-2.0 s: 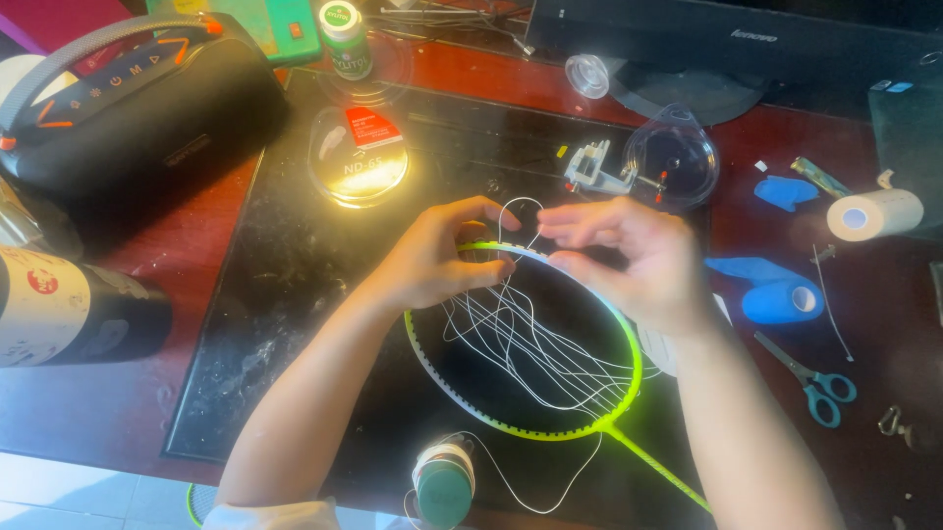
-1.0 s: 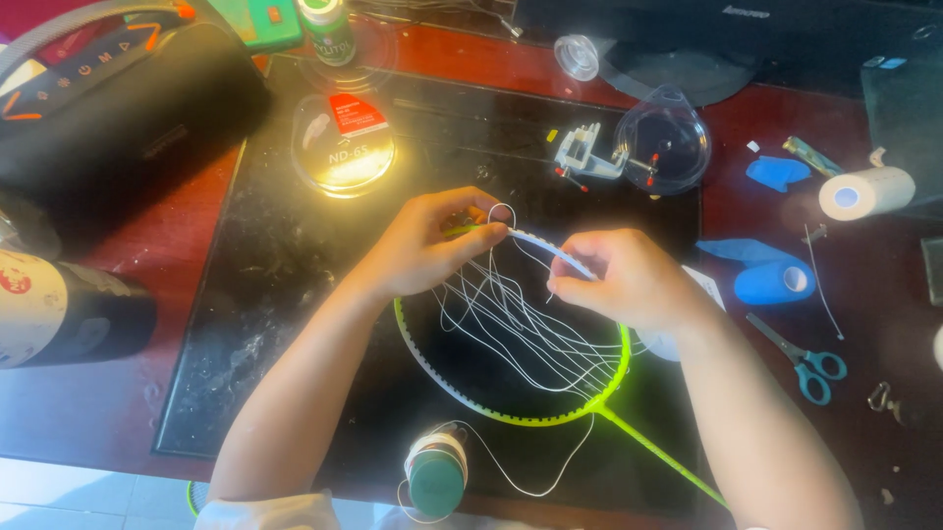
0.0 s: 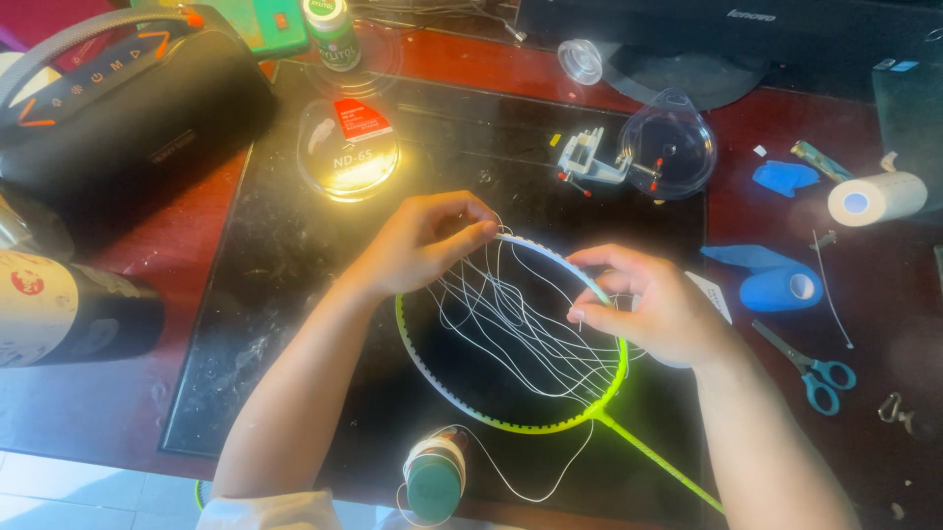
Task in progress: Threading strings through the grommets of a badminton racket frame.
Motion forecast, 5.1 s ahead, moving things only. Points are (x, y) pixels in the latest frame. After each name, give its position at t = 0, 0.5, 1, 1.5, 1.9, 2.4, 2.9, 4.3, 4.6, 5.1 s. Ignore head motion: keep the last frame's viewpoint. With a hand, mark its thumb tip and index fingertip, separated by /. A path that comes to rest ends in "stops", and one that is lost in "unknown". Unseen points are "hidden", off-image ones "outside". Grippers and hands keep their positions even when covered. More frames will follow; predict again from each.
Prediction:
neon yellow and white badminton racket: (513, 333) (509, 335) (508, 333) (512, 326) (495, 350) (499, 355) (505, 346) (509, 343) (504, 342) (498, 348)
white racket string: (520, 328) (516, 330) (545, 345) (490, 276) (514, 328) (517, 339) (514, 332) hidden (512, 335) (498, 336)
left hand: (490, 232)/(493, 231) (487, 225)/(483, 228) (535, 292)/(550, 271) (581, 350)/(593, 327) (672, 505)/(705, 497) (510, 254)/(511, 241) (460, 253)/(449, 241) (452, 250)/(445, 243) (452, 249)/(444, 243) (435, 249)/(443, 237)
right hand: (582, 317)/(567, 267) (569, 317)/(560, 268) (577, 315)/(564, 269) (597, 335)/(573, 272) (574, 341)/(536, 298) (553, 294)/(525, 291) (533, 280)/(540, 275) unknown

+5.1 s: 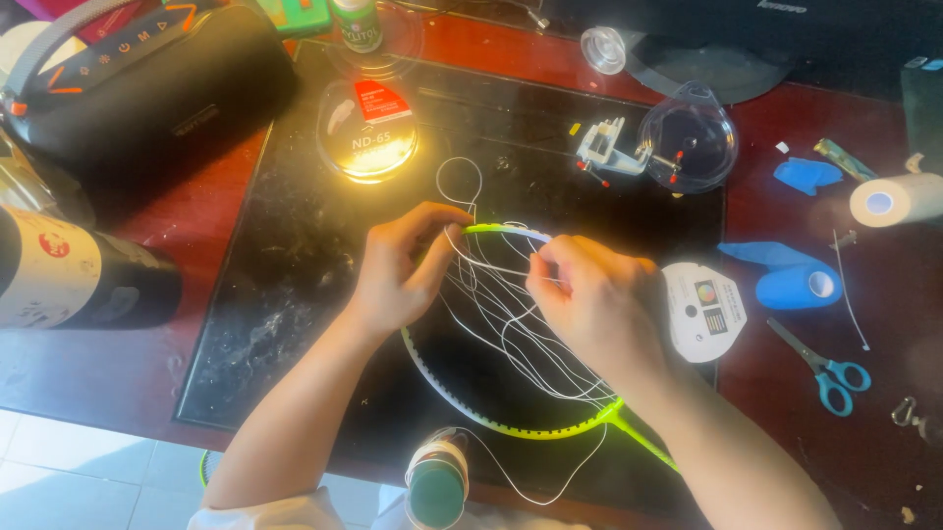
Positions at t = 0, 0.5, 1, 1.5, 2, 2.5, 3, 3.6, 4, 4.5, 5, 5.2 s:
neon yellow and white badminton racket: (514, 331) (521, 329) (524, 330) (525, 332) (527, 331) (518, 332) (538, 324) (532, 313) (531, 310) (527, 305) (524, 297) (524, 297)
white racket string: (516, 319) (536, 318) (541, 317) (543, 321) (541, 320) (528, 320) (541, 314) (543, 300) (545, 297) (539, 295) (534, 286) (531, 289)
left hand: (456, 230)/(464, 219) (455, 230)/(449, 213) (456, 230)/(447, 217) (457, 230)/(465, 214) (459, 235)/(468, 214) (458, 236)/(464, 217) (470, 238)/(438, 199) (468, 223)/(449, 252) (464, 218)/(448, 249) (459, 217)/(444, 249) (443, 212)/(441, 240) (443, 212)/(442, 240)
right hand: (536, 263)/(549, 268) (652, 339)/(668, 336) (778, 372)/(787, 371) (818, 395)/(820, 400) (797, 428)/(810, 402) (524, 255)/(541, 245) (555, 262)/(573, 256) (635, 345)/(652, 341) (742, 375)/(750, 374) (727, 410)/(742, 416) (846, 388)/(850, 395) (868, 386)/(873, 397)

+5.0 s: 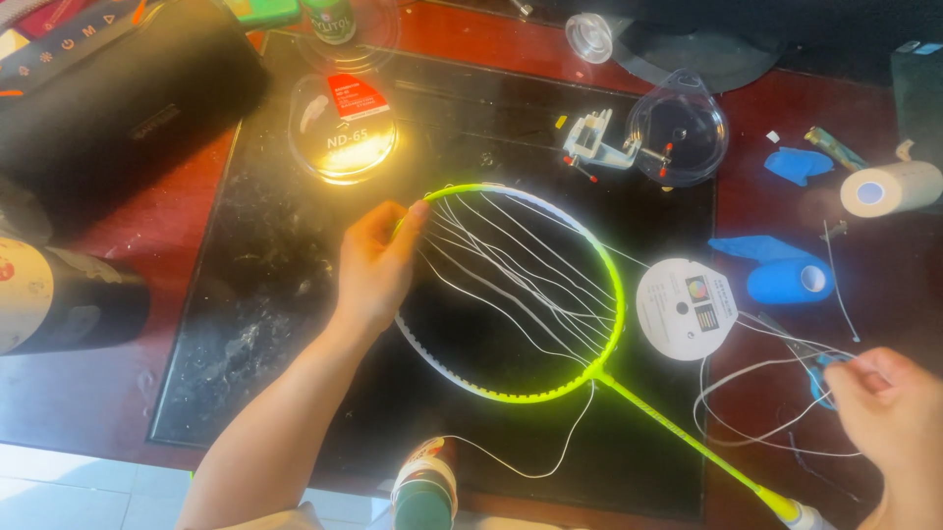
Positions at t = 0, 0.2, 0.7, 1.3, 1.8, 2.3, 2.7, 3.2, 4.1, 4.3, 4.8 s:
white racket string: (522, 277) (519, 280) (509, 277) (525, 278) (523, 281) (515, 282) (514, 283) (516, 291) (520, 292) (525, 296) (538, 330)
left hand: (423, 208)/(422, 237) (423, 209)/(423, 238) (422, 213)/(430, 221) (433, 219)/(436, 218) (438, 223)/(432, 220) (425, 219)/(431, 228) (422, 219)/(426, 230) (422, 224)/(427, 233) (510, 228)/(504, 193) (532, 243)/(531, 204) (591, 284)/(588, 270)
right hand: (829, 370)/(833, 377) (851, 368)/(855, 377) (809, 356)/(827, 357) (712, 326)/(686, 314) (643, 324)/(635, 302) (666, 334)/(654, 329) (710, 326)/(701, 314) (739, 333)/(731, 321) (716, 347)/(706, 335) (711, 356)/(701, 342) (704, 359)/(695, 343)

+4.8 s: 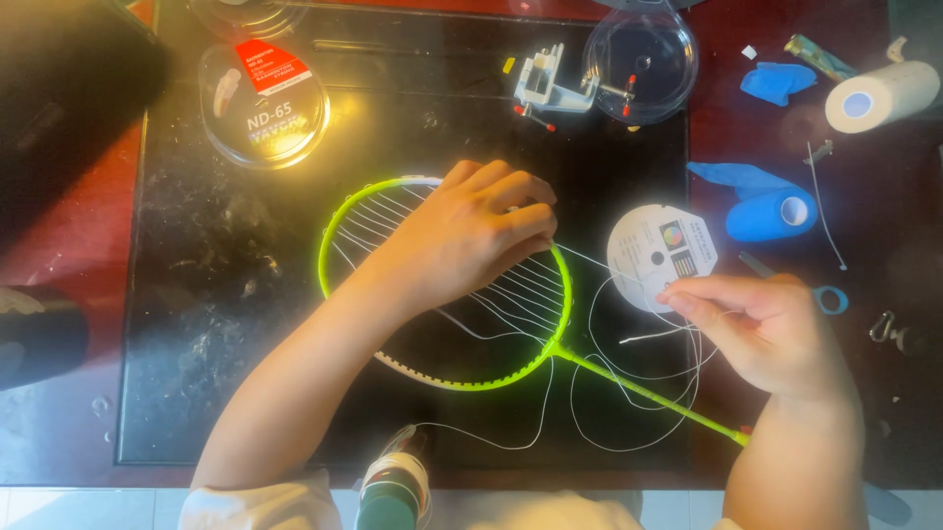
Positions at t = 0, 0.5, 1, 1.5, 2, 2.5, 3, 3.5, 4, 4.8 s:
neon yellow and white badminton racket: (446, 283) (444, 289) (443, 289) (452, 291) (461, 290) stops
white racket string: (504, 296) (505, 305) (503, 306) (510, 308) (525, 314) (520, 321) (545, 321) stops
left hand: (545, 248)/(539, 233) (529, 264)/(529, 253) (528, 263)/(525, 252) (542, 252)/(545, 243) (532, 291)/(543, 277) (548, 303)/(547, 288) (545, 293)/(537, 285) (549, 295)/(539, 284) stops
right hand: (679, 309)/(670, 293) (700, 327)/(684, 264) (707, 301)/(681, 296) (606, 328)/(608, 301) (549, 341)/(542, 356) (534, 328)/(531, 321) (576, 316)/(593, 289) (576, 322)/(603, 292) (575, 319)/(603, 294) (574, 324)/(588, 288)

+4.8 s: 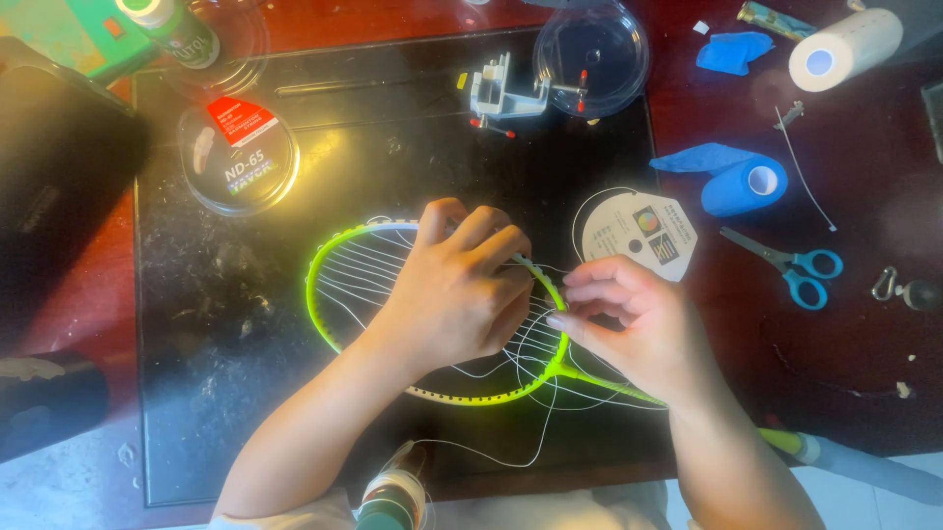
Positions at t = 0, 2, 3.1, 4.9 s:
neon yellow and white badminton racket: (436, 311) (425, 335) stops
white racket string: (530, 333) (506, 326) (507, 322) hidden
left hand: (524, 302)/(512, 292) (511, 295)/(522, 277) (505, 298)/(518, 276) (516, 285)/(508, 275)
right hand: (559, 327)/(569, 289) (832, 283)/(829, 271) (886, 330)/(917, 317) unknown

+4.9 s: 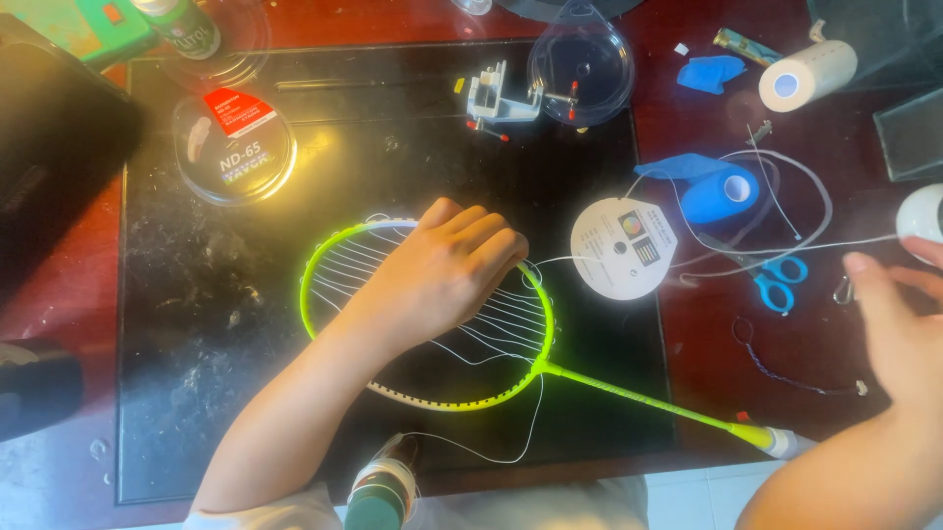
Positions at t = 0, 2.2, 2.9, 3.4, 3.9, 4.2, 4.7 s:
white racket string: hidden hidden hidden (502, 324) (445, 287) (456, 288) (411, 276)
left hand: (516, 263)/(510, 252) (511, 268)/(504, 255) (507, 266)/(505, 250) (546, 391)/(605, 254) (277, 284)/(266, 281) (150, 292)/(134, 309) (546, 324)/(538, 279)

